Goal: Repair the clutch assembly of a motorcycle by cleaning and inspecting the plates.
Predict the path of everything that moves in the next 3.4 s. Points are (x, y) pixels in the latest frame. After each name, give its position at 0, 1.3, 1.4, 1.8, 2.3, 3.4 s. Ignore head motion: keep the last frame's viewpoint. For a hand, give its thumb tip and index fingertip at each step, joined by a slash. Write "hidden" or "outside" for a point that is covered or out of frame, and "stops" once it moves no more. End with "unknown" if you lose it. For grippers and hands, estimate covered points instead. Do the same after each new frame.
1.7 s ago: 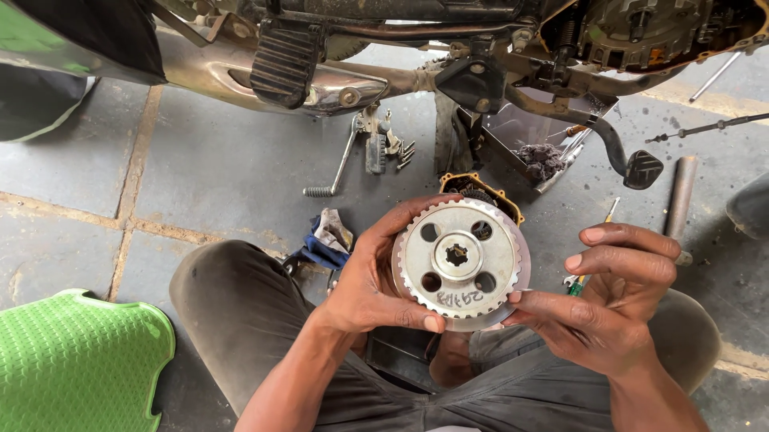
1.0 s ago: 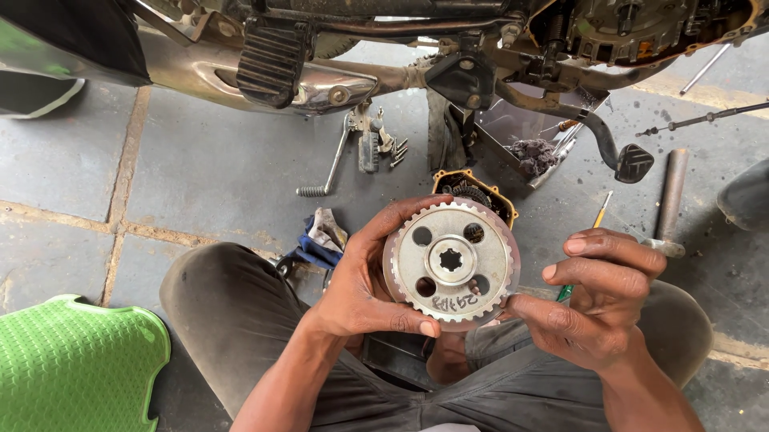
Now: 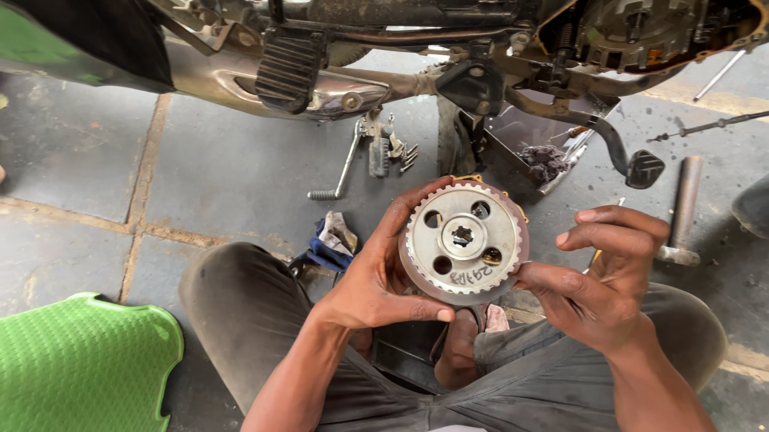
silver toothed clutch hub: (463, 239) (465, 246) (465, 246) (462, 244) (461, 251) (381, 185)
left hand: (450, 325)/(443, 180) (448, 324)/(442, 193) (448, 325)/(441, 194) (447, 325)/(443, 188) (443, 320)/(443, 191) (400, 253)/(365, 161)
right hand: (507, 280)/(522, 278) (512, 275)/(522, 280) (512, 275)/(523, 280) (512, 275)/(531, 280) (504, 283)/(519, 297) unknown

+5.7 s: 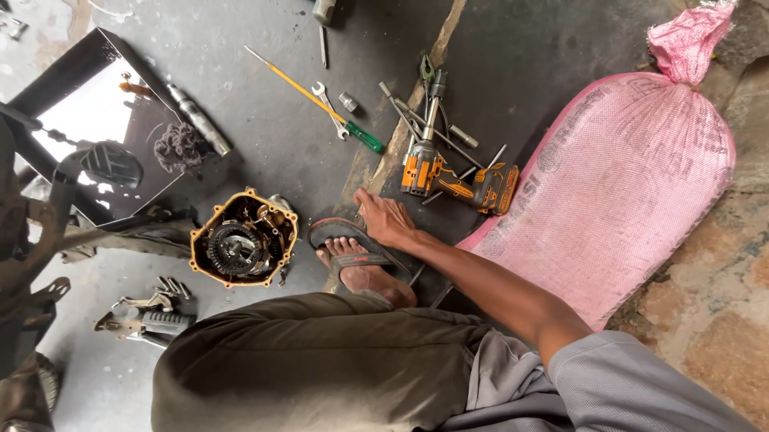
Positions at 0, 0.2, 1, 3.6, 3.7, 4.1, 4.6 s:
small pink rag: hidden hidden (364, 222) hidden hidden (240, 402) (240, 402)
right hand: (360, 209)/(362, 200) (366, 222)/(362, 207) (381, 225)/(366, 215) (163, 284)/(165, 279) (155, 288)/(157, 283) outside outside

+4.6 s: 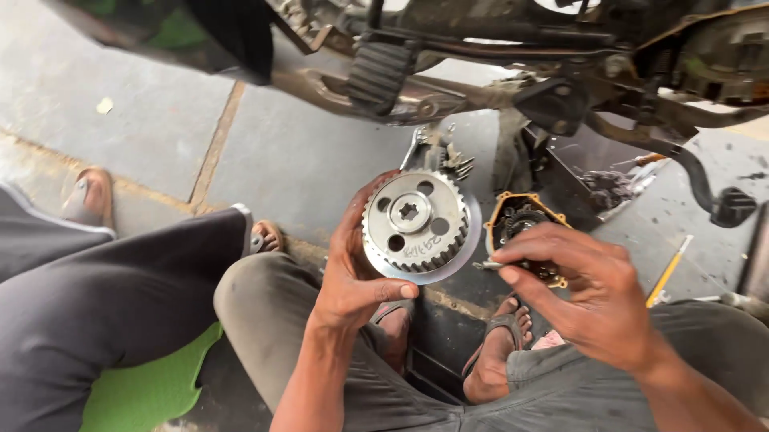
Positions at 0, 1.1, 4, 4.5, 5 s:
silver toothed clutch hub: (417, 222) (441, 229) hidden hidden (450, 178)
left hand: (417, 298)/(398, 174) (434, 300)/(424, 185) unknown

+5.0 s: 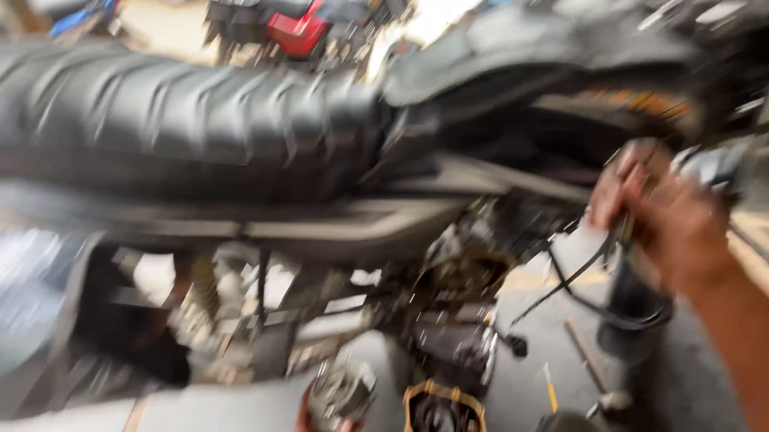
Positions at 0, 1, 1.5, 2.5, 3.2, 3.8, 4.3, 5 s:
silver toothed clutch hub: (340, 394) (336, 406) (336, 407) (337, 409) stops
motorcycle key with black head: (625, 216) (403, 407) (408, 409) (413, 408) stops
left hand: (344, 418)/(322, 378) outside/(322, 378) outside/(322, 377) outside/(322, 378) outside/(325, 379) stops
right hand: (624, 185)/(620, 189) (382, 422)/(380, 407) (386, 422)/(382, 414) (388, 417)/(388, 414) (388, 418)/(388, 416) (386, 420)/(392, 416) (391, 419)/(390, 418) (392, 422)/(390, 419)

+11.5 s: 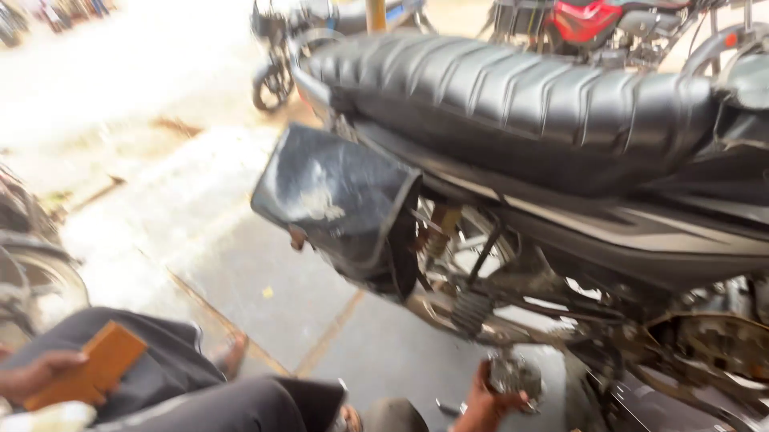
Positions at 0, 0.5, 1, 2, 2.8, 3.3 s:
silver toothed clutch hub: (513, 378) (490, 409) (474, 431) (526, 415) stops
left hand: (240, 373)/(259, 368) (84, 351)/(108, 374) outside/(448, 424) (449, 391)/(437, 380) (471, 392)/(467, 372) outside

